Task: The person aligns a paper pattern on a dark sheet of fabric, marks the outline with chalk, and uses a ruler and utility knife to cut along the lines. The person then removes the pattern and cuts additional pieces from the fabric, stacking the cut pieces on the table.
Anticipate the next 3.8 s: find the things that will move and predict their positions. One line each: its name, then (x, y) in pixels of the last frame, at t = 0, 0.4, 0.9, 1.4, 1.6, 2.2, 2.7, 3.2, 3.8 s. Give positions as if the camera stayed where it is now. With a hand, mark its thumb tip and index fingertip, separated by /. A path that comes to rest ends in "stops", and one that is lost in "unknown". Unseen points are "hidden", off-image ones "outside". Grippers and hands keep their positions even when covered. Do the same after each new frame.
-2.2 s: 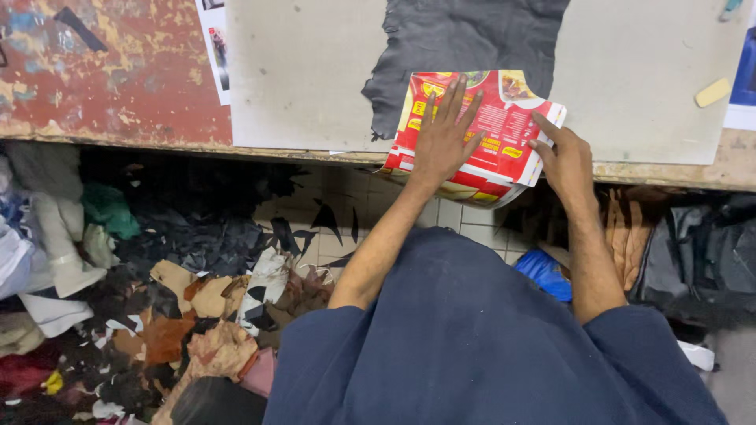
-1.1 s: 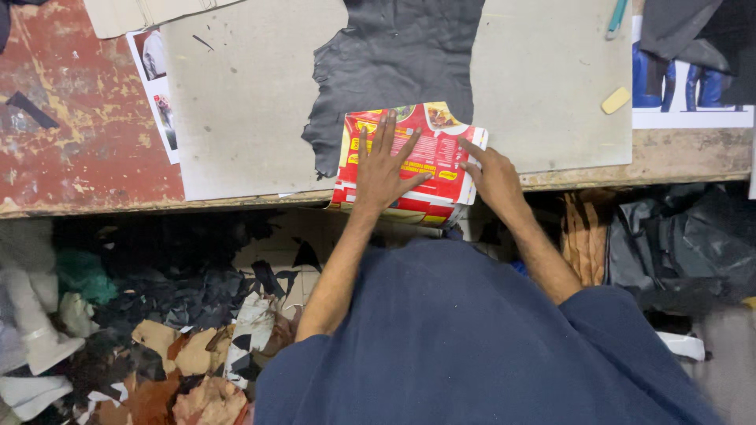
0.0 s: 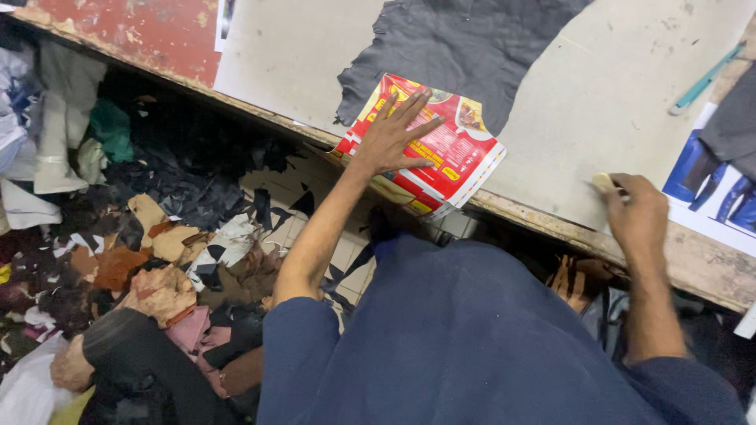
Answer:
yellow tailor's chalk: (605, 184) (499, 132) (485, 122) (482, 98) (470, 96) (371, 61) (493, 107) (371, 92) hidden
left hand: (433, 168)/(444, 118) (432, 170)/(443, 120) (460, 167)/(465, 113) (459, 167)/(462, 113) (458, 165)/(461, 112) (455, 162)/(450, 124) (454, 168)/(452, 123) (457, 165)/(453, 128) (462, 165)/(453, 137)
right hand: (605, 188)/(612, 179) (496, 138)/(499, 119) (490, 142)/(489, 122) (483, 108)/(492, 89) (480, 110)/(480, 96) (385, 75)/(377, 60) (520, 120)/(506, 111) (401, 106)/(379, 95) (396, 112)/(372, 106)

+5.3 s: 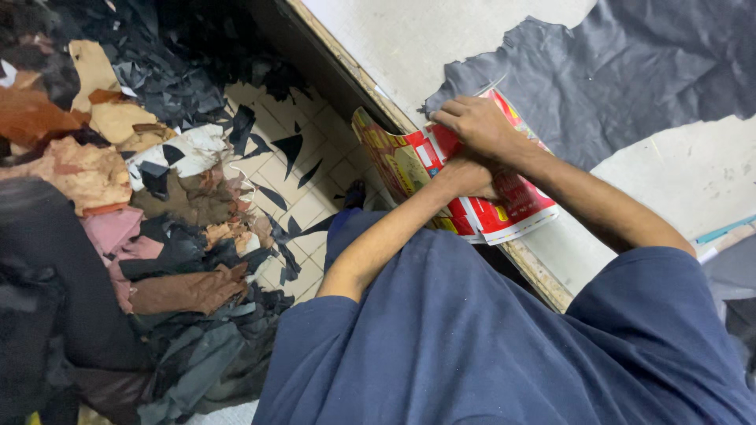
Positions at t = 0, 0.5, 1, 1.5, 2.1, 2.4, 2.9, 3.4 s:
red and yellow printed cardboard template: (461, 175) (461, 175) (461, 175) (464, 170) (486, 174) (462, 169) (464, 164) (469, 184)
yellow tailor's chalk: hidden (523, 56) (633, 197) (633, 210) stops
left hand: (508, 196)/(506, 165) (508, 203)/(525, 164) (500, 205)/(523, 166) (489, 190)/(441, 132) (488, 205)/(434, 144) (488, 198)/(425, 134) (424, 166)/(381, 117) (435, 185)/(396, 143)
right hand: (448, 128)/(435, 116) (540, 58)/(541, 54) (620, 203)/(649, 176) (515, 148)/(552, 113) (413, 86)/(429, 40) (498, 148)/(538, 109) (538, 165)/(578, 142) (515, 190)/(536, 173)

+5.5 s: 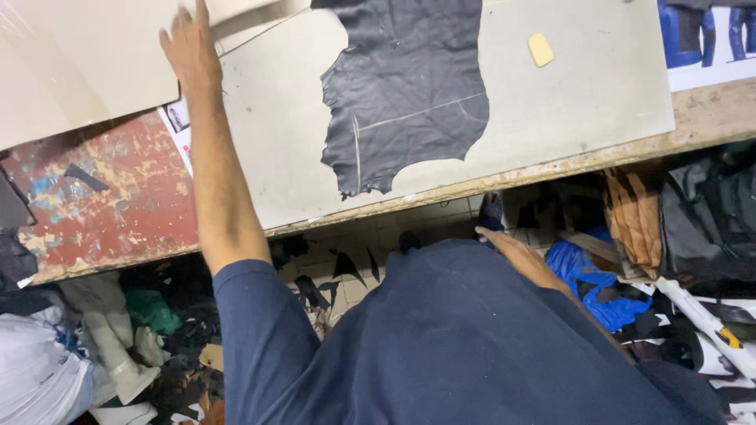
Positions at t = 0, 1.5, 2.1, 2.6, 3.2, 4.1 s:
yellow tailor's chalk: (540, 50) (540, 50) (515, 67) (462, 123) (450, 131) (396, 161)
left hand: (205, 34)/outside (500, 188)/(490, 185) (506, 165)/(475, 150) (509, 155)/(476, 140) (512, 153)/(479, 139) (515, 152)/(486, 146)
right hand: (496, 255)/(481, 228) (602, 75)/(612, 31) (524, 82)/(521, 69) (472, 125)/(456, 120) (467, 128)/(447, 127) (410, 160)/(394, 156)

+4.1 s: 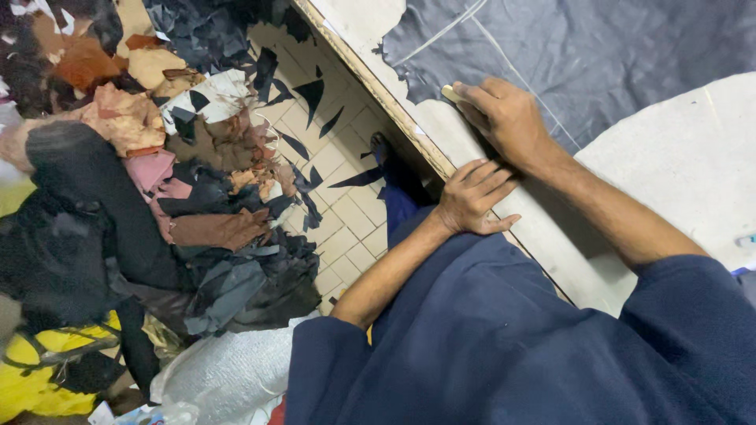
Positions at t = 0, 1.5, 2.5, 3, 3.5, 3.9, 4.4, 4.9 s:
yellow tailor's chalk: (454, 94) (645, 233) (662, 254) stops
left hand: (519, 213)/(514, 181) (511, 187)/(520, 155) (515, 227)/(529, 217) (550, 230)/(562, 221) (729, 101)/outside outside outside outside
right hand: (462, 108)/(459, 85) (641, 225)/(653, 215) unknown

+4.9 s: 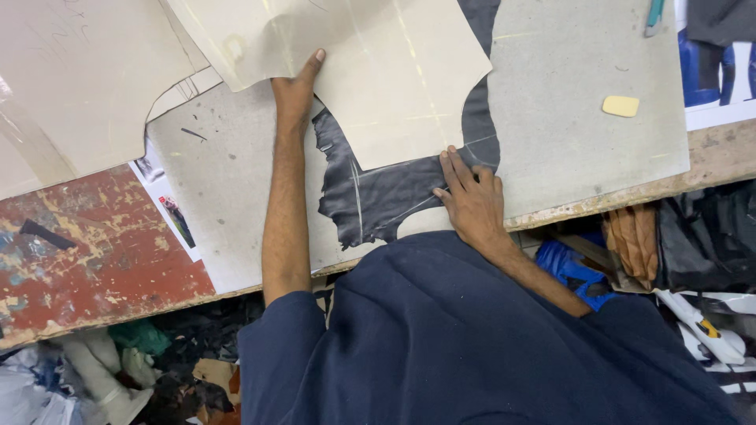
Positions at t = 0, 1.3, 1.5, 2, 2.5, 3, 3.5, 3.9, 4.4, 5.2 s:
yellow tailor's chalk: (620, 106) (620, 106) (620, 106) (620, 106) (620, 106) (612, 105) (471, 115) (467, 115) (479, 149) (448, 137)
cream paper pattern with curved cutouts: (384, 65) (383, 72) (384, 71) (373, 76) stops
left hand: (321, 55)/(298, 41) (331, 62)/(295, 60) (330, 65)/(286, 71) (356, 101)/(317, 67) (405, 141)/(436, 121) (414, 131)/(450, 120) (413, 131)/(449, 120) (416, 133)/(458, 122) (425, 131)/(462, 123) (384, 152)/(389, 114)
right hand: (437, 193)/(443, 157) (446, 186)/(449, 150) (448, 185)/(450, 151) (450, 183)/(449, 151) (450, 184)/(448, 149) (623, 109)/(620, 90) (466, 114)/(470, 90) (468, 109)/(472, 88) (488, 149)/(493, 120) (461, 131)/(464, 127)

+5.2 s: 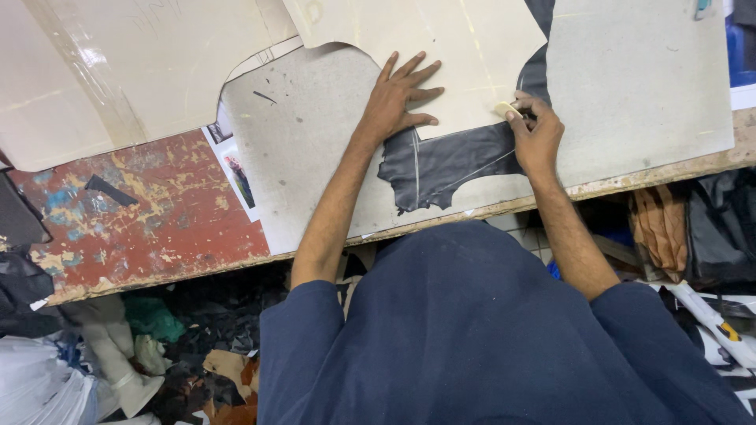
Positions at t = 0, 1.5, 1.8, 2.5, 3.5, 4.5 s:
yellow tailor's chalk: (507, 111) (466, 135) (416, 140) (399, 92) (400, 95) (554, 105)
left hand: (434, 131)/(442, 95) (433, 105)/(447, 99) (430, 102)/(448, 92) (434, 91)/(444, 87) (427, 82)/(443, 84) (449, 148)/(460, 104)
right hand: (511, 113)/(513, 109) (471, 145)/(476, 135) (420, 153)/(429, 135) (404, 105)/(408, 85) (413, 101)/(412, 94) (563, 112)/(568, 101)

